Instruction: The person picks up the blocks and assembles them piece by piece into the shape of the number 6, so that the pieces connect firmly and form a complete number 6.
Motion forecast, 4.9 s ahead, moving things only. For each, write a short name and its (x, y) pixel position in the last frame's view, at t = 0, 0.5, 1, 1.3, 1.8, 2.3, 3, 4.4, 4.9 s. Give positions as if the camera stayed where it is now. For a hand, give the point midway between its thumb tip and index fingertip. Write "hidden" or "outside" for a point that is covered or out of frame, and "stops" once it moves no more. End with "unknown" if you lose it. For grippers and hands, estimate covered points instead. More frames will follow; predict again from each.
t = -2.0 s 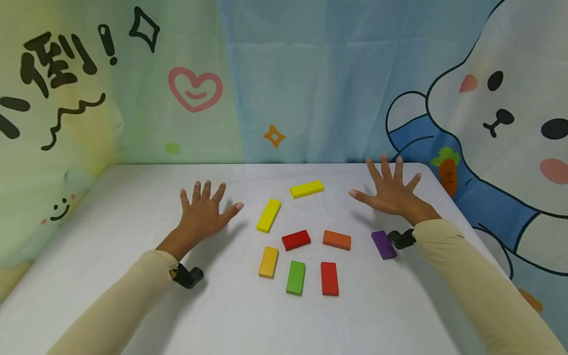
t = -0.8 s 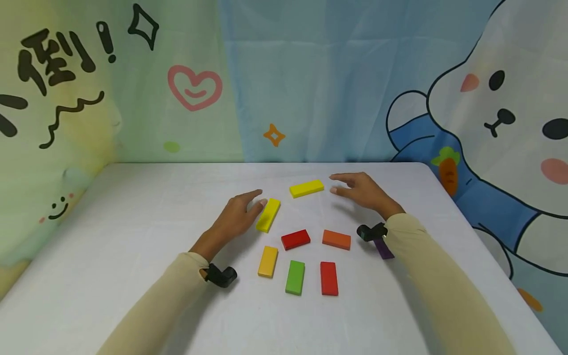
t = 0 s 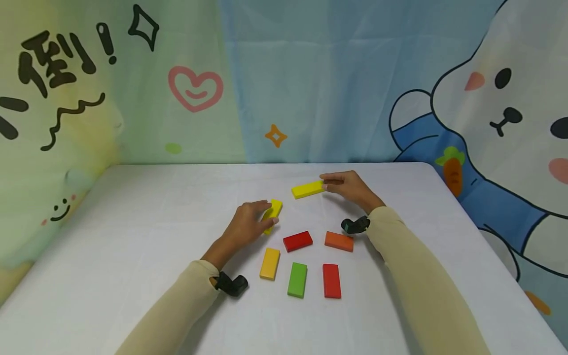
long yellow block: (308, 189) (308, 190) (308, 190) (307, 190) (307, 191) (306, 193) (299, 194) (294, 195) (293, 194)
right hand: (328, 182) (322, 184) (322, 186) (321, 187) (322, 188) (321, 190) (313, 191) (308, 191) (308, 190)

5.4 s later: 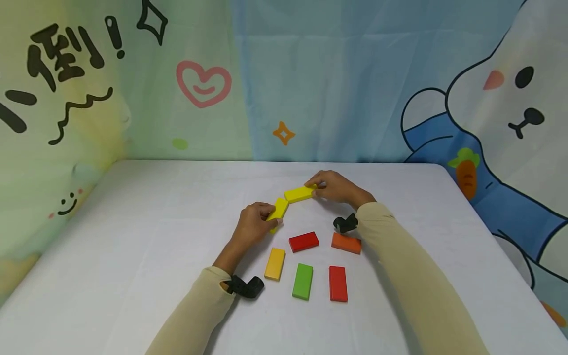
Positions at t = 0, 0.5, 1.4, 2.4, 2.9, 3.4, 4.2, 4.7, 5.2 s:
right hand: (316, 189) (321, 180) (314, 201) (311, 229) (310, 238) (308, 239) (307, 239) (306, 239) (303, 235)

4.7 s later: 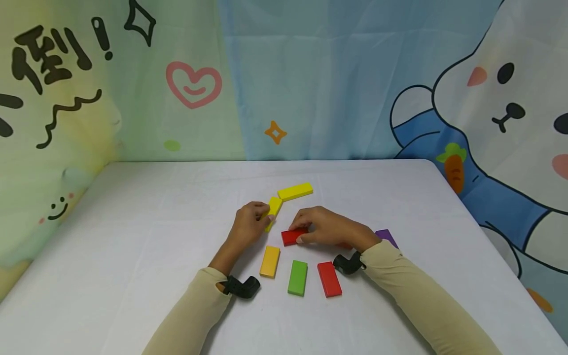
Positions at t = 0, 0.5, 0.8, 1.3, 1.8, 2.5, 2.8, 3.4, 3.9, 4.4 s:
red block: (295, 237) (291, 233) (288, 233) (283, 235) stops
left hand: (280, 211) (280, 210) (280, 210) (280, 211) (280, 216) (280, 212) (280, 211) (280, 213) (279, 214) (279, 223)
right hand: (300, 236) (297, 232) (295, 232) (289, 233) stops

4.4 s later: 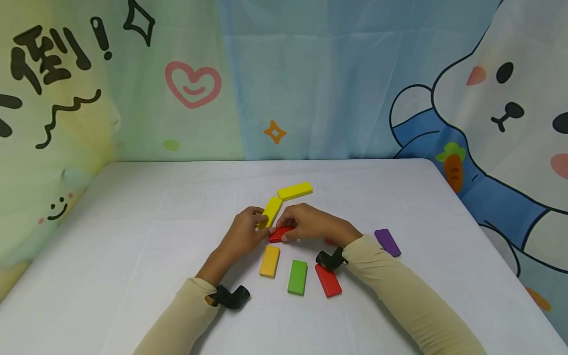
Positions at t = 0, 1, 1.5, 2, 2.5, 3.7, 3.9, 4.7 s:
right hand: (288, 233) (287, 232) (293, 226) (305, 224) (324, 227) (343, 228) (343, 230) (341, 236)

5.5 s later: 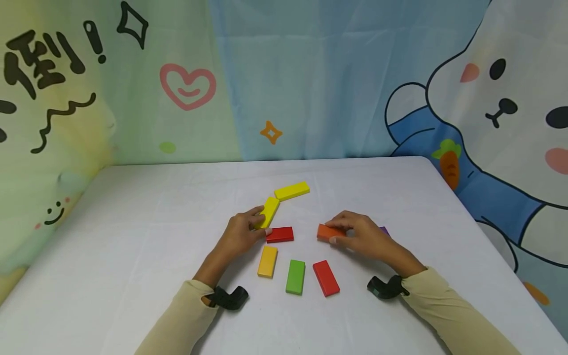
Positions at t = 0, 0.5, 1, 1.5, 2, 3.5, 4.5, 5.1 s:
orange block: (332, 234) (321, 229) (310, 228) (308, 231) stops
right hand: (333, 232) (323, 228) (314, 226) (310, 230) (309, 233) (313, 224) (328, 226) (338, 230)

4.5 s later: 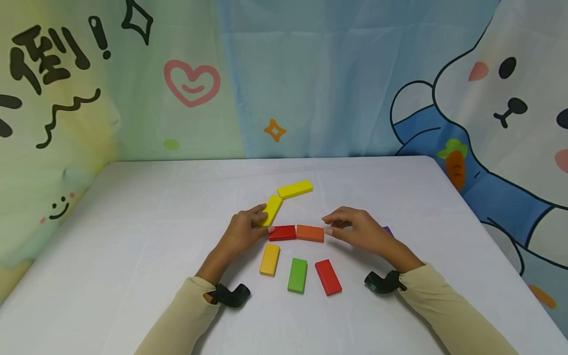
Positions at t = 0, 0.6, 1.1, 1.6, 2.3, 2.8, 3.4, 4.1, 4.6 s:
right hand: (331, 225) (342, 230) (346, 235) (338, 250) (332, 267) (331, 272) (330, 275) (330, 272) (333, 268)

